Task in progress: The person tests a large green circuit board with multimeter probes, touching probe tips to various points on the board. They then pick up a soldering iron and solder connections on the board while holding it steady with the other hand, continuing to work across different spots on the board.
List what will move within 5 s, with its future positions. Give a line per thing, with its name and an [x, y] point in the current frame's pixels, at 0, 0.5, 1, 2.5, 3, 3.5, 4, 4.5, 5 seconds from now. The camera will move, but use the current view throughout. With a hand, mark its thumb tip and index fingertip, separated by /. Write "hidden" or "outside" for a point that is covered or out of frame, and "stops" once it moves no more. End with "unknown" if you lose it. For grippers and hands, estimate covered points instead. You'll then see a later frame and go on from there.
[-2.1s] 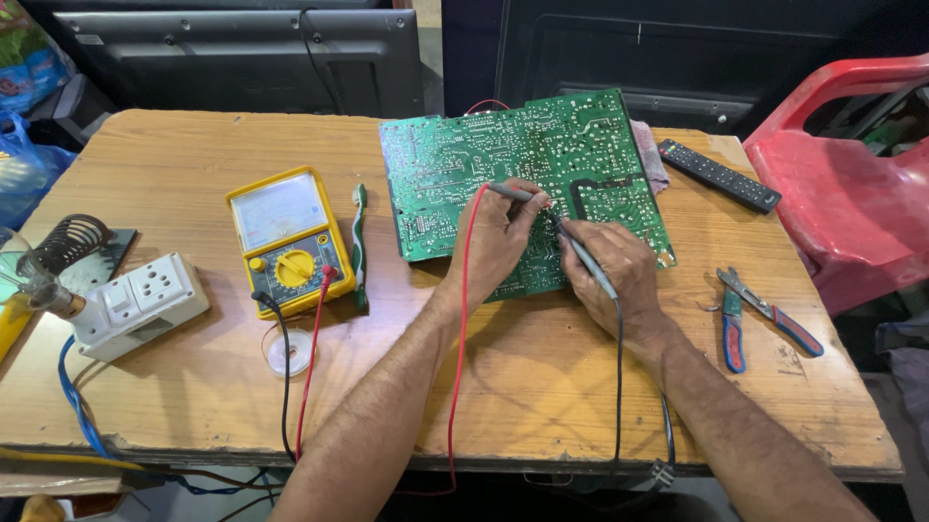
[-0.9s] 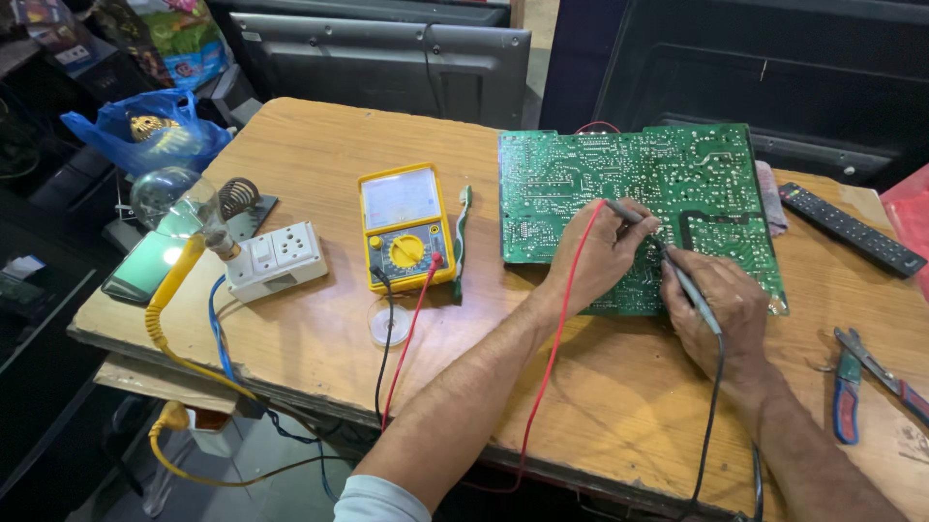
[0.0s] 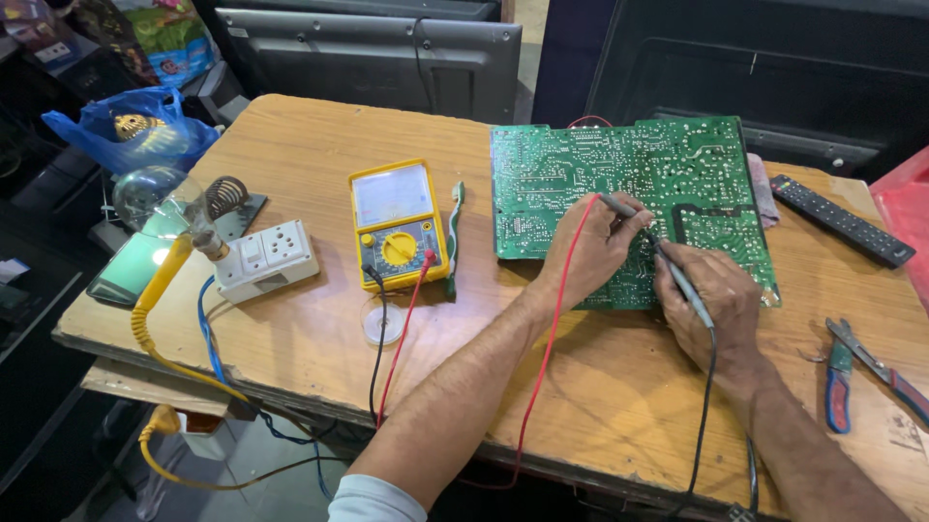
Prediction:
grey probe with red lead: [621, 209] [620, 211] [602, 203] [613, 214] [617, 212] [611, 210] stops
grey probe with black lead: [687, 287] [684, 293] [772, 275] [713, 288] stops
right hand: [661, 265]/[664, 245] [660, 265]/[662, 246] [743, 240]/[755, 223] [678, 266]/[684, 248] [680, 264]/[686, 245] [684, 264]/[690, 255] stops

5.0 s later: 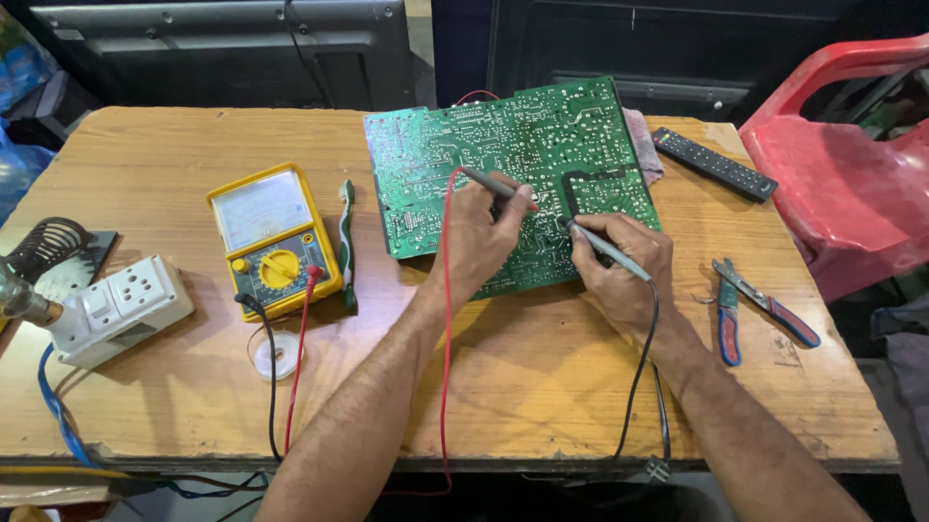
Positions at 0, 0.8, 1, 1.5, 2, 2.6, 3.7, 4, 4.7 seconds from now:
green circuit board: [507, 186] [507, 186] [507, 186] [507, 186] [507, 186] [509, 195] [493, 202] [493, 200] [506, 199]
grey probe with red lead: [498, 187] [123, 22] outside [184, 35] [365, 107] [354, 132] [326, 144] [335, 152] [356, 126]
grey probe with black lead: [610, 251] [445, 436] [437, 441] [421, 456] [696, 238] [658, 166] [675, 172] [669, 171] [693, 180]
left hand: [528, 191]/[526, 200] outside outside outside [407, 85]/[403, 85] [380, 117]/[381, 117] [354, 125]/[355, 126] [360, 133]/[360, 132] [381, 112]/[382, 107]
right hand: [573, 232]/[577, 220] [389, 452]/[417, 388] [381, 457]/[407, 399] [367, 477]/[387, 423] [671, 201]/[651, 197] [621, 157]/[618, 156] [637, 156]/[631, 171] [631, 161]/[626, 165] [637, 185]/[641, 191]

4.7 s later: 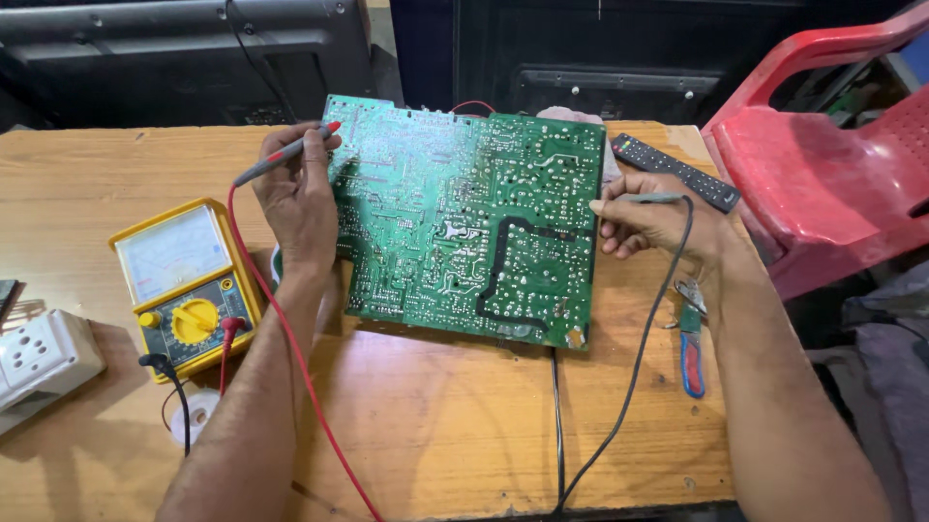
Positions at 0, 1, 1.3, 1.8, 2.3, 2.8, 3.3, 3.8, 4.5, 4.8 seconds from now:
grey probe with red lead: [286, 152] [318, 161] [322, 163] [315, 168] [304, 169] [298, 164] [293, 161] [282, 166] [294, 162] [314, 193]
grey probe with black lead: [653, 199] [649, 191] [650, 191] [649, 192] [650, 195] [654, 195] [656, 202] [640, 177] [626, 170] [626, 191]
left hand: [313, 136]/[315, 130] [350, 145]/[353, 144] [355, 146]/[359, 148] [349, 152]/[351, 150] [334, 153]/[339, 155] [329, 147]/[331, 148] [322, 145]/[326, 145] [310, 149]/[313, 154] [324, 131]/[323, 130] [343, 175]/[339, 166]
right hand: [595, 205]/[601, 209] [608, 179]/[605, 191] [604, 177]/[602, 192] [602, 176]/[598, 194] [599, 178]/[602, 196] [601, 181]/[608, 198] [598, 201]/[607, 220] [611, 164]/[605, 145] [599, 151]/[592, 129] [604, 171]/[609, 134]

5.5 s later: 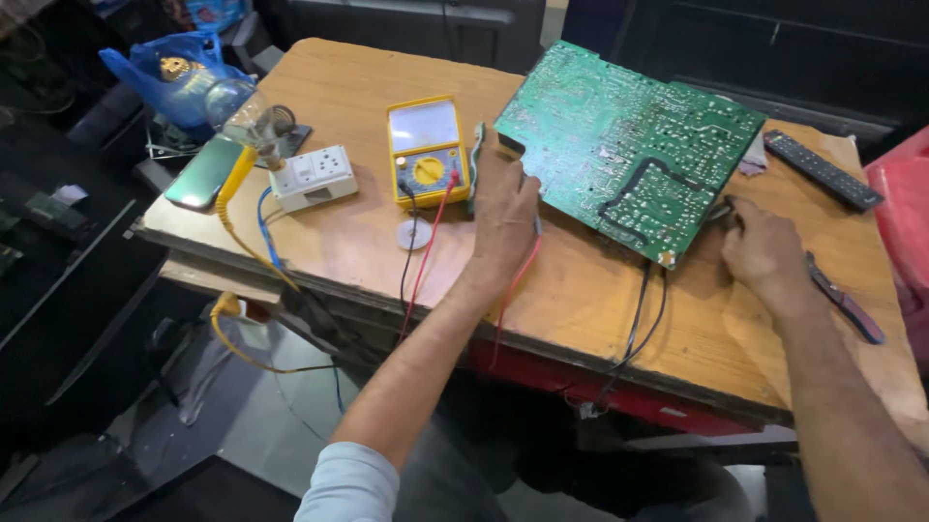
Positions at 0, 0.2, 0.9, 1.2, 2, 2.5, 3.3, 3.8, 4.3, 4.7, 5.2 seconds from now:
grey probe with red lead: [536, 222] [539, 242] [514, 229] stops
green and white toothbrush: [475, 162] [475, 162] [484, 146] [485, 139] [89, 241] [147, 122] [629, 159] [604, 182] stops
yellow soldering iron: [242, 164] [242, 164] [242, 164] [242, 164] [228, 158] [361, 231] [850, 196] [815, 200] [817, 199] [821, 207] [821, 218]
left hand: [530, 186]/[535, 175] [525, 210]/[533, 181] [508, 170]/[487, 127] [497, 174]/[482, 140] [66, 262]/[50, 228] [167, 163]/[156, 127] [644, 161]/[649, 148] [620, 178]/[620, 165] stops
right hand: [732, 219]/[728, 200] [754, 202]/[754, 186] [567, 235]/[559, 218] [566, 191]/[561, 176] [191, 195]/[153, 149] [349, 248]/[346, 213] outside/[900, 179] [908, 151]/[851, 186] [898, 150]/[845, 186] [876, 157]/[845, 194] [832, 185]/[818, 197]

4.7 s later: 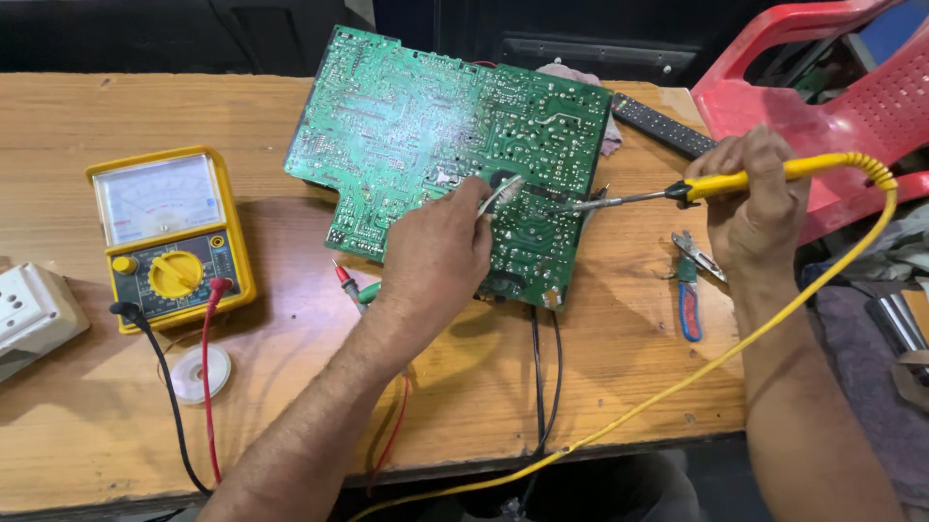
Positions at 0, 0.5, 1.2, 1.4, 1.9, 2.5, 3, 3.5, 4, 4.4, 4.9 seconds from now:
green and white toothbrush: [472, 218] [470, 217] [475, 214] [478, 214] [481, 213] [482, 216] [476, 249] stops
yellow soldering iron: [704, 187] [706, 198] [704, 216] [700, 220] [691, 221] [692, 224] [674, 255] [678, 268] [676, 275] [675, 287] [672, 283]
left hand: [486, 219]/[480, 202] [486, 217]/[481, 201] [486, 218]/[482, 205] [487, 219]/[484, 203] [489, 218]/[490, 192] [494, 220]/[496, 195] [500, 236]/[500, 212] stops
right hand: [765, 134]/[737, 180] [721, 172]/[709, 188] [702, 200]/[695, 202] [691, 210]/[687, 205] [677, 226]/[677, 217] [686, 233]/[674, 211] [668, 281]/[665, 267] [661, 284]/[660, 271] [662, 284]/[659, 275] [659, 295]/[658, 280] [653, 292]/[651, 280]

